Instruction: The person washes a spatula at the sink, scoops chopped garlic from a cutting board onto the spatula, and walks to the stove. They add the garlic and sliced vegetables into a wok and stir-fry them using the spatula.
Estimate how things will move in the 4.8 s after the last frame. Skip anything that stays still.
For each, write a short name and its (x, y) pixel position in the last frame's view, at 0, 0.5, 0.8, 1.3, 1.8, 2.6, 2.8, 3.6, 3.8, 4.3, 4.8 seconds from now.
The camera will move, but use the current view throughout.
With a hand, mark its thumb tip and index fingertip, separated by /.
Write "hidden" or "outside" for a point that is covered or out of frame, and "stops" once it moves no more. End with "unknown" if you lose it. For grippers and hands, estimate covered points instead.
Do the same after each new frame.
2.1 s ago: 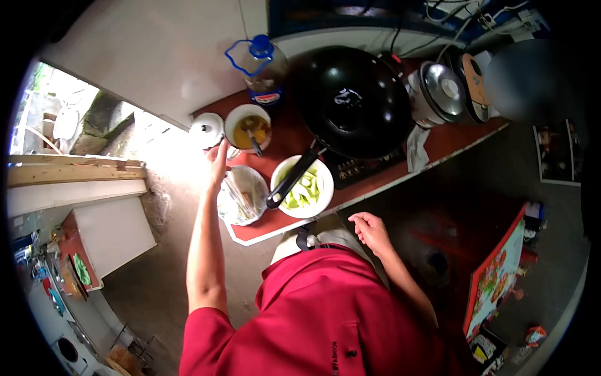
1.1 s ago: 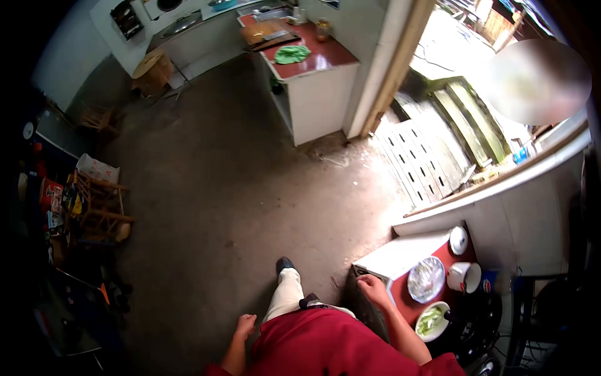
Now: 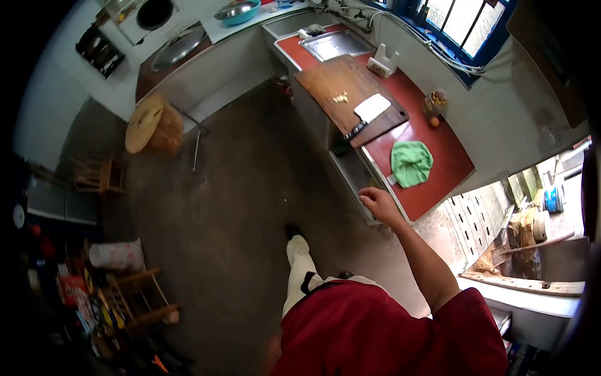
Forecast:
pink-red spatula: hidden hidden outside outside outside outside outside (288, 18) (292, 20) (289, 16) (285, 17)
small white dishcloth: (304, 34) (304, 34) (304, 34) (304, 34) (304, 34) (304, 34) (304, 34) (304, 34) (304, 34) (304, 33) (297, 20)
left hand: (280, 333)/(284, 333) (212, 110)/(214, 112) (230, 63)/(234, 65) outside outside outside outside/(285, 0) (287, 14)/(291, 14) (288, 12)/(291, 12) (292, 15)/(293, 18) (289, 16)/(290, 18)
right hand: (362, 201)/(361, 198) (325, 119)/(323, 126) (299, 45)/(299, 50) outside outside outside outside (298, 15)/(295, 16) (301, 15)/(301, 16) (307, 20)/(309, 21) (295, 12)/(298, 11)

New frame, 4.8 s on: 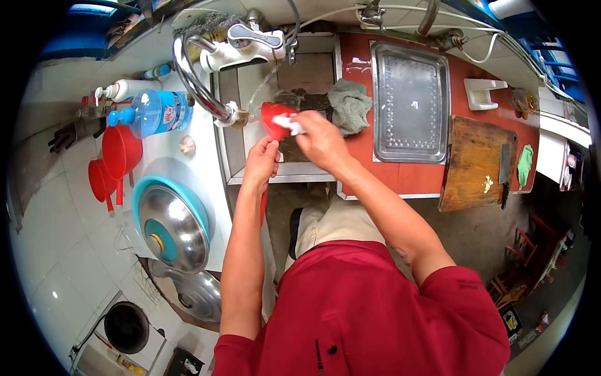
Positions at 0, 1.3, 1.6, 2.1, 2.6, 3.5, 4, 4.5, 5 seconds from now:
pink-red spatula: (270, 149) (256, 161) (252, 150) (281, 149) (269, 144) (229, 182) (219, 193) (235, 187) (229, 201)
small white dishcloth: (289, 123) (270, 102) (264, 121) (289, 109) (313, 129) (312, 134) (306, 128) (327, 135) (350, 144)
left hand: (276, 141)/(280, 139) (270, 141)/(267, 145) (260, 138)/(257, 141) (281, 145)/(286, 150) (256, 122)/(268, 121) (226, 139)/(241, 142) (227, 155)/(243, 159) (240, 160)/(247, 169) (237, 168)/(243, 176)
right hand: (301, 133)/(295, 119) (273, 111)/(274, 108) (265, 138)/(263, 135) (291, 102)/(280, 94) (322, 131)/(312, 120) (314, 129)/(312, 129) (301, 112)/(300, 125) (300, 143)/(306, 147) (334, 154)/(339, 143)

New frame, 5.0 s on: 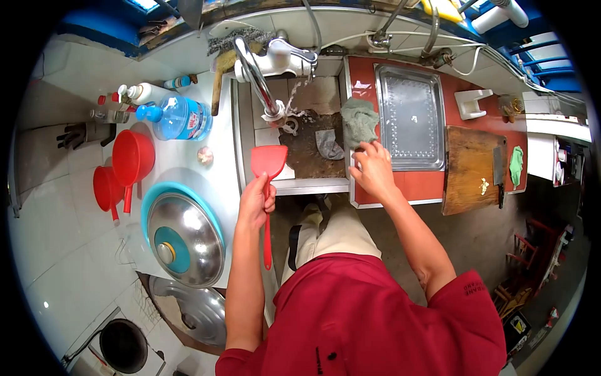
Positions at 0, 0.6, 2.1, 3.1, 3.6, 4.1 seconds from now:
pink-red spatula: (268, 193) (279, 196) (415, 316) (500, 223) (499, 211) (498, 217)
chrome faucet lever: (291, 50) (277, 56) (261, 49) stops
small white dishcloth: (362, 155) (373, 165) stops
left hand: (263, 172)/(268, 181) (282, 173)/(285, 182) (451, 233)/(448, 232) (485, 182)/(490, 178) (489, 187)/(490, 185) (481, 184)/(482, 178)
right hand: (353, 160)/(356, 150) (282, 71)/(284, 78) (415, 323)/(414, 322) (503, 245)/(500, 240) (502, 232)/(499, 227) (500, 240)/(499, 234)

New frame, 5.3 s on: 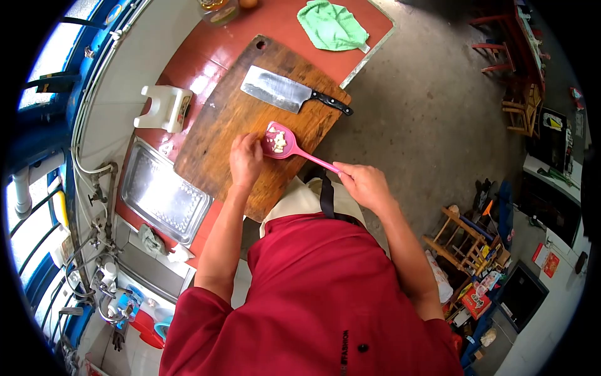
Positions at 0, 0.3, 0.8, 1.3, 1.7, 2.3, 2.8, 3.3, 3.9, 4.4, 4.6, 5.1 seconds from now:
pink-red spatula: (305, 155) (302, 147) (392, 94) (481, 81) (504, 78) (508, 23) outside hidden hidden hidden hidden hidden
left hand: (258, 143)/(260, 135) (256, 146)/(258, 134) (330, 86)/(333, 76) (453, 67)/(447, 65) (469, 29)/(465, 31) outside unknown
right hand: (343, 174)/(338, 164) (342, 166)/(336, 157) (423, 131)/(419, 123) (488, 109)/(483, 104) (505, 93)/(503, 90) (512, 34)/(509, 32) (506, 2)/outside unknown

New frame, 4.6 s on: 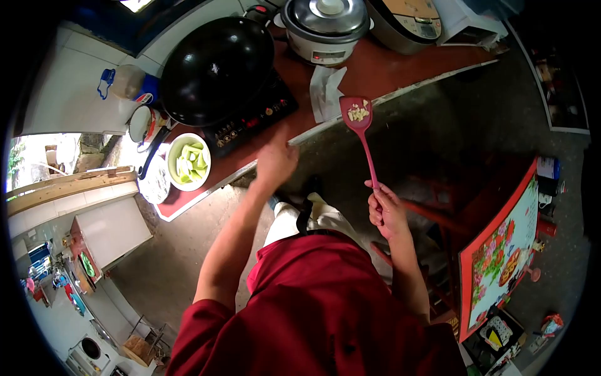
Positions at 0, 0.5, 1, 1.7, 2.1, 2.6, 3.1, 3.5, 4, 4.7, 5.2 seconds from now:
pink-red spatula: (364, 145) (317, 100) (289, 86) (331, 107) (341, 117) (295, 155) (286, 185) (291, 179) (324, 160) (237, 81) (322, 135)
left hand: (295, 147)/(285, 127) (266, 208)/(264, 201) (254, 274)/(257, 275) (273, 148)/(260, 119) (293, 143)/(276, 120) (310, 171)/(316, 172) (304, 201)/(311, 201) (308, 193)/(316, 194) (338, 181)/(345, 179) (241, 266)/(243, 265) (253, 267)/(256, 266)
right hand: (377, 189)/(369, 184) (343, 151)/(330, 144) (319, 122)/(305, 117) (357, 150)/(344, 143) (361, 165)/(350, 158) (333, 118)/(336, 101) (315, 87)/(322, 89) (340, 111)/(344, 108) (344, 201)/(335, 198) (264, 108)/(262, 92) (347, 177)/(332, 170)

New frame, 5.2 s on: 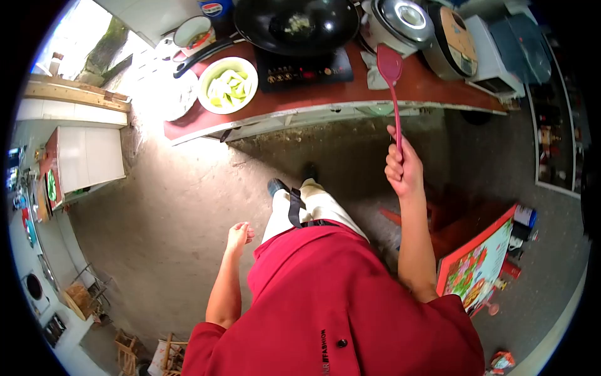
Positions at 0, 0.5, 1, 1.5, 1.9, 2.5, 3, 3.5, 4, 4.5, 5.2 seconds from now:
pink-red spatula: (394, 99) (394, 184) (431, 201) (451, 191) (476, 140) (478, 119) (443, 125) (409, 133) (388, 116) (343, 108) (292, 114)
white bowl of sliced green vegetables: (227, 86) (227, 86) (227, 86) (227, 86) (227, 86) (227, 86) (227, 86) (227, 86) (227, 96) (221, 150) (240, 147)
left hand: (247, 223)/(249, 224) (275, 256)/(274, 255) (469, 205)/(466, 190) unknown
right hand: (403, 138)/(391, 130) (393, 213)/(390, 211) (421, 231)/(419, 226) (436, 213)/(436, 209) (469, 165)/(468, 163) (471, 149)/(469, 145) (444, 165)/(438, 163) (413, 171)/(402, 172) (393, 162)/(382, 159) (377, 141)/(372, 143) (348, 135)/(336, 121)

